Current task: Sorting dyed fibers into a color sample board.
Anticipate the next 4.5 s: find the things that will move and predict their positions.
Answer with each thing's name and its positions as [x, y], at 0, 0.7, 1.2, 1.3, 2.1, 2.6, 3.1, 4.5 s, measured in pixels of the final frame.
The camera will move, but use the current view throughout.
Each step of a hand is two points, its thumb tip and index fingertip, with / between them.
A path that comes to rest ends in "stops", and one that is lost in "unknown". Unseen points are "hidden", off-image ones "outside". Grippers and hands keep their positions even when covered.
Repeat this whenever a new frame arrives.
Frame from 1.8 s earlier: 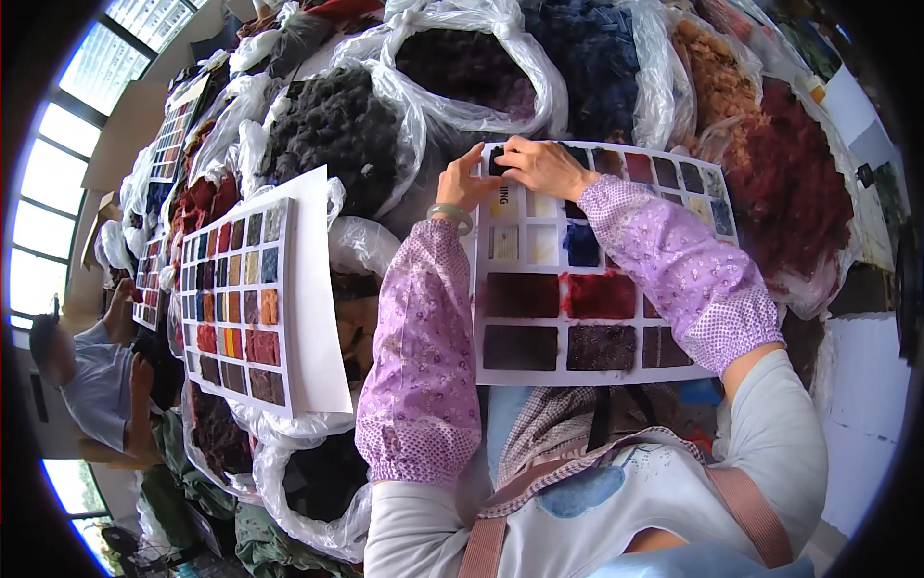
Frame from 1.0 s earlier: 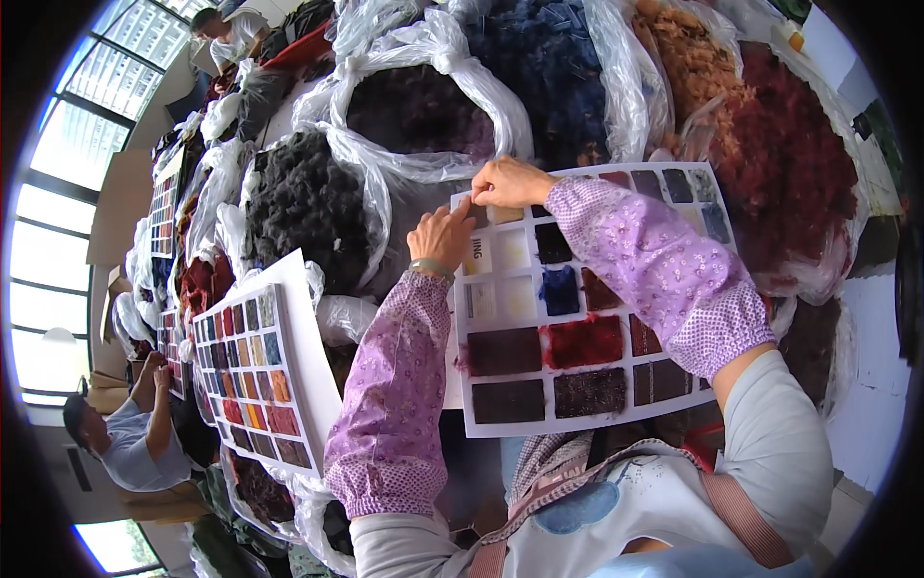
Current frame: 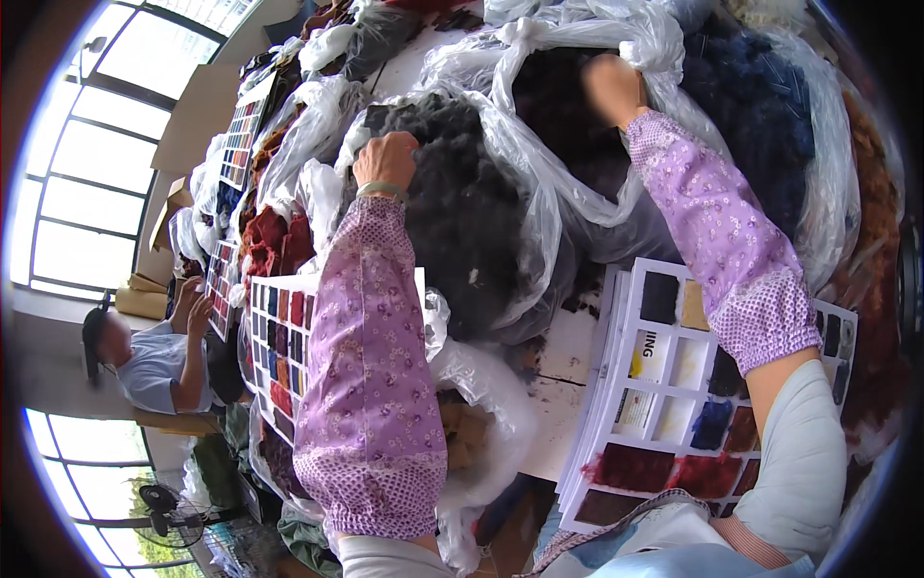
dark purple fabric swatch: hidden [703, 174] [784, 236] [772, 260] [672, 341] [681, 359] stops
dark gray fabric swatch: hidden [476, 124] [473, 158] [542, 211] [640, 335] [634, 330] hidden hidden
left hand: [402, 148]/[411, 143] [463, 126]/[463, 113] [461, 164]/[469, 134] [524, 216]/[535, 188] [627, 342]/[639, 323] [625, 351]/[642, 319] [832, 288]/[845, 280] [737, 122]/[737, 107]
right hand: [594, 80]/[597, 78] [722, 172]/[720, 158] [789, 214]/[787, 189] [773, 250]/[774, 225] [675, 334]/[680, 318] [807, 361]/[800, 346] [884, 298]/[886, 297] [875, 211]/[878, 216]

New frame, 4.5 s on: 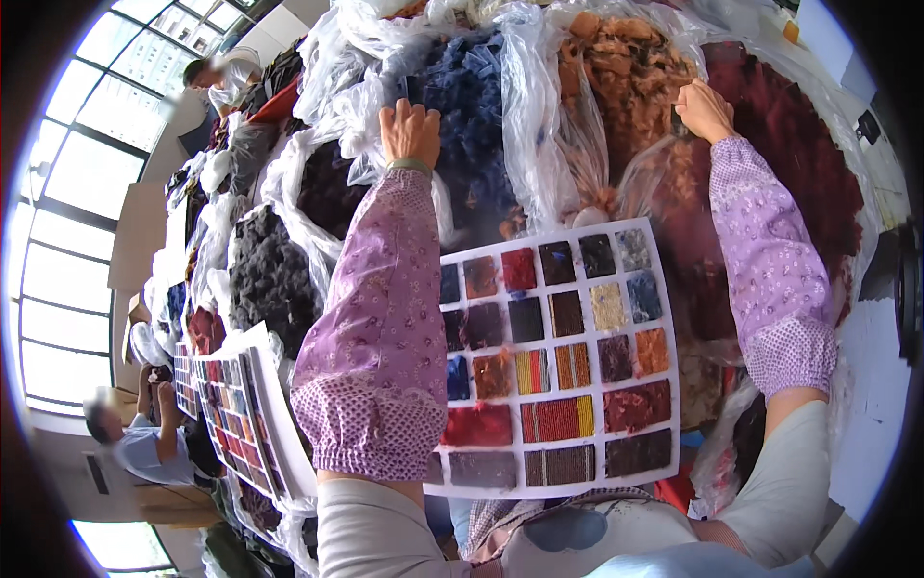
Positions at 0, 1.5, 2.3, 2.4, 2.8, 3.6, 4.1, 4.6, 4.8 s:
color sample board: [235, 419] [235, 419] [235, 419] [235, 419] [233, 416] [355, 445] [526, 408] [614, 444] [614, 444]
orange fabric swatch: [679, 116] [424, 374] [425, 372] [426, 372] hidden hidden hidden hidden hidden
left hand: [438, 135]/[433, 123] [416, 387]/[405, 355] [306, 427]/[300, 418] [261, 465]/[253, 465] [255, 477]/[255, 483] [308, 520]/[309, 499] [386, 460]/[371, 437] [402, 362]/[399, 329] [547, 234]/[559, 219]
right hand: [667, 108]/[677, 110] [425, 368]/[427, 354] [437, 364]/[437, 355] [434, 365]/[447, 361] [356, 432]/[327, 410] [441, 468]/[431, 414] [668, 386]/[688, 356] [797, 390]/[815, 367] [805, 380]/[820, 359]

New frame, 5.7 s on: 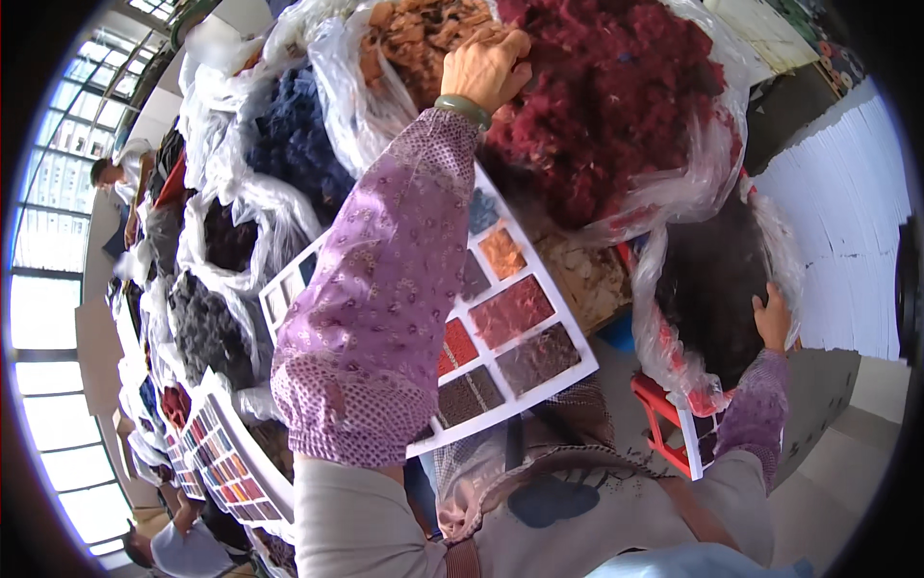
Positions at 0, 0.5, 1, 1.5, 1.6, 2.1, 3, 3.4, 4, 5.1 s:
maroon fabric swatch: [517, 69] [451, 124] [340, 315] [289, 443] [307, 435] [327, 410] stops
dark brown fabric swatch: hidden [715, 222] [679, 137] [355, 426] [354, 436] [359, 442] [344, 457] [343, 454] stops
tan fabric swatch: hidden hidden hidden hidden hidden hidden hidden hidden [276, 395] [284, 299]
left hand: [518, 69]/[510, 55] [450, 115]/[425, 105] [402, 148]/[375, 142] [292, 433]/[279, 428] [305, 420]/[296, 419] [333, 404]/[322, 387] [339, 464]/[330, 455] [370, 526]/[346, 523] [341, 551]/[339, 554] [281, 288]/[276, 279]
right hand: [757, 291]/[763, 277] [735, 226]/[738, 226] [696, 132]/[712, 132] [381, 421]/[373, 432] [384, 431]/[377, 443] [394, 436]/[384, 447] [326, 449]/[326, 444] [310, 436]/[311, 429] [295, 358]/[289, 359] [315, 287]/[301, 277]

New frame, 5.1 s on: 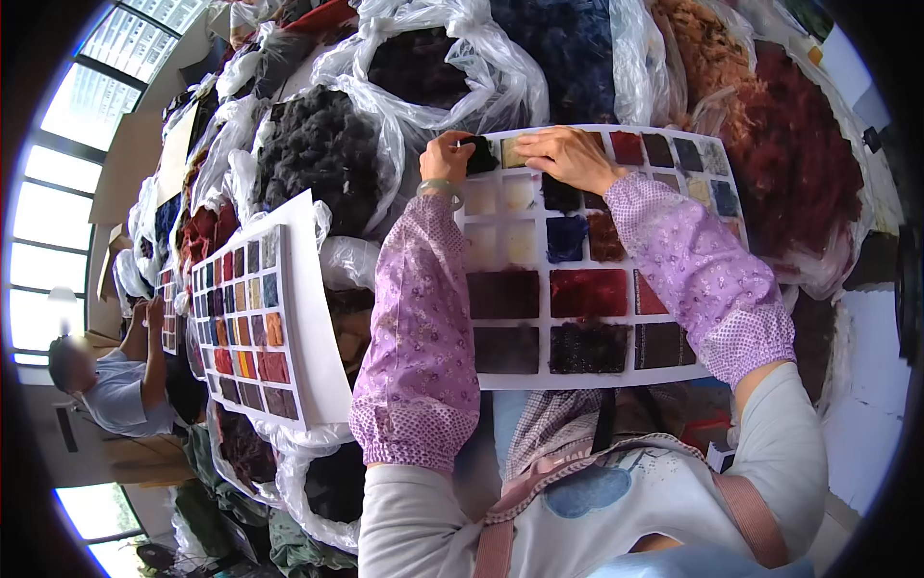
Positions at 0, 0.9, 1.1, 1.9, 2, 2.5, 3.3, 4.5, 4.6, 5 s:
dark purple fabric swatch: hidden hidden hidden hidden hidden hidden hidden [522, 66] [543, 112] [544, 191]
dark gray fabric swatch: hidden hidden hidden hidden hidden hidden hidden [244, 166] [248, 168] [262, 174]
left hand: [468, 147]/[464, 136] [485, 170]/[491, 139] [468, 171]/[463, 146] [482, 153]/[475, 153] [481, 149]/[478, 148] [479, 135]/[479, 136] [310, 146]/[317, 132] [236, 175]/[232, 165] [241, 188]/[238, 174] [262, 183]/[261, 175]
right hand: [529, 165]/[517, 147] [499, 142]/[510, 139] [480, 135]/[496, 142] [495, 151]/[477, 146] [495, 152]/[478, 146] [481, 136]/[486, 141] [440, 63]/[432, 61] [521, 68]/[509, 55] [541, 109]/[530, 96] [535, 221]/[535, 220]

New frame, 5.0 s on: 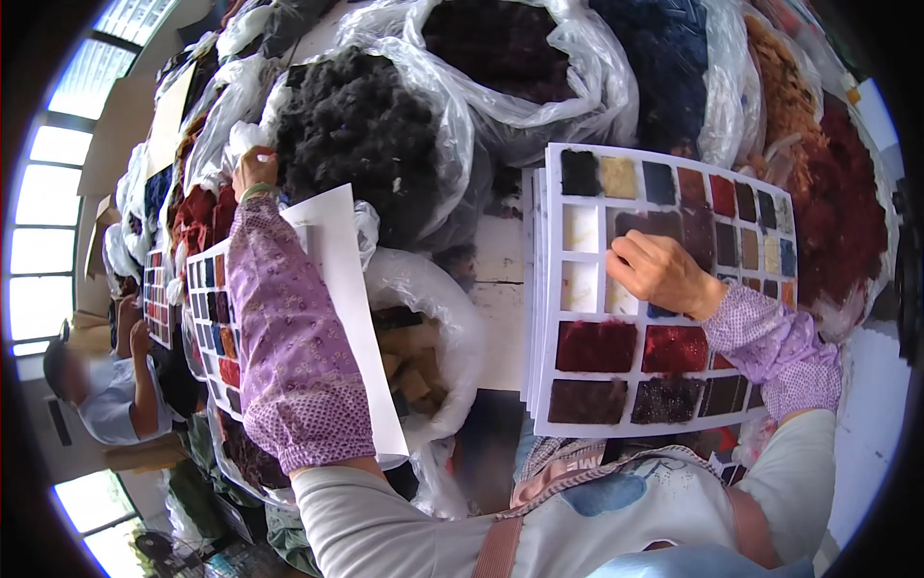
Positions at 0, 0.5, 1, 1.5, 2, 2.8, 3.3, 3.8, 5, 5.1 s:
dark purple fabric swatch: [632, 227] [616, 231] [613, 230] [615, 229] hidden hidden hidden [617, 225] stops
dark gray fabric swatch: [266, 155] [208, 163] [573, 221] [582, 220] hidden hidden hidden hidden [585, 243] [585, 243]
orange fabric swatch: hidden hidden hidden hidden hidden hidden [766, 69] [808, 153] [606, 277] [604, 275]
blue fabric swatch: hidden hidden hidden hidden hidden hidden hidden [598, 9] [573, 271] [569, 273]
left hand: [266, 166]/[265, 156] [211, 166]/[201, 155] [551, 197]/[572, 184] [557, 233]/[555, 182] [562, 251]/[555, 205] outside outside [610, 19]/[603, 8] [562, 284]/[584, 254] [569, 291]/[578, 265]
right hand: [625, 263]/[629, 265] [608, 254]/[605, 216] [600, 242]/[601, 220] [596, 259]/[593, 222] [562, 244]/[566, 219] [785, 112]/[783, 112] [772, 66]/[769, 65] [811, 150]/[813, 147] [608, 293]/[604, 278] [613, 292]/[604, 271]

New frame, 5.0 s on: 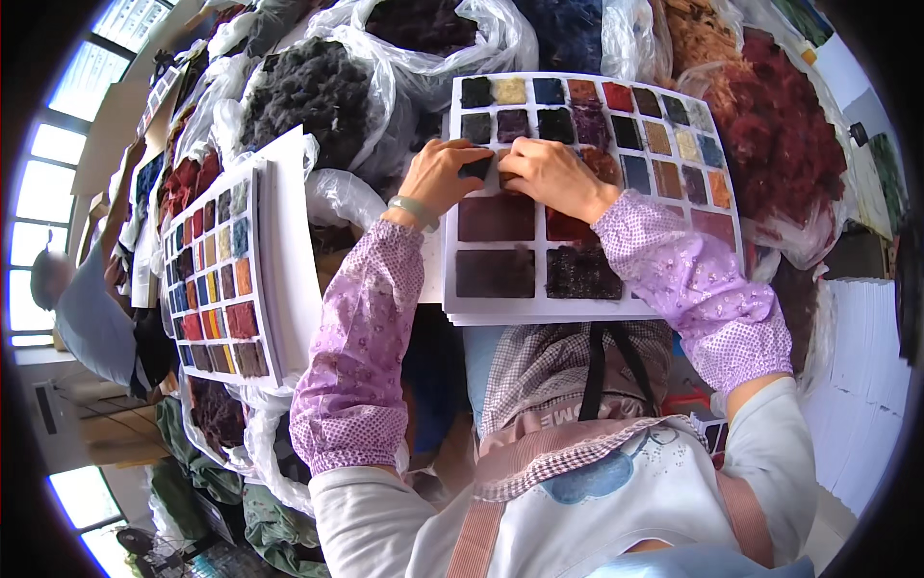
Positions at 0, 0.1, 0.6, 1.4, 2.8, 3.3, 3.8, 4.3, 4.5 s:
color sample board with yellow stripes: [214, 282] [214, 282] [214, 282] [221, 277] [605, 195] [653, 207] stops
left hand: [471, 185]/[486, 155] [480, 193]/[485, 168] [477, 191]/[480, 168] [234, 370]/[227, 384] [437, 288]/[416, 265] [415, 225]/[391, 197] [735, 94]/[746, 100] [755, 107]/[757, 105] [754, 99]/[760, 99]
right hand: [513, 187]/[506, 172] [518, 186]/[506, 167] [505, 178]/[507, 172] [280, 340]/[289, 331] [738, 267]/[735, 254] [765, 303]/[769, 295] [737, 300]/[753, 290] [788, 337]/[794, 325] [774, 349]/[782, 340]

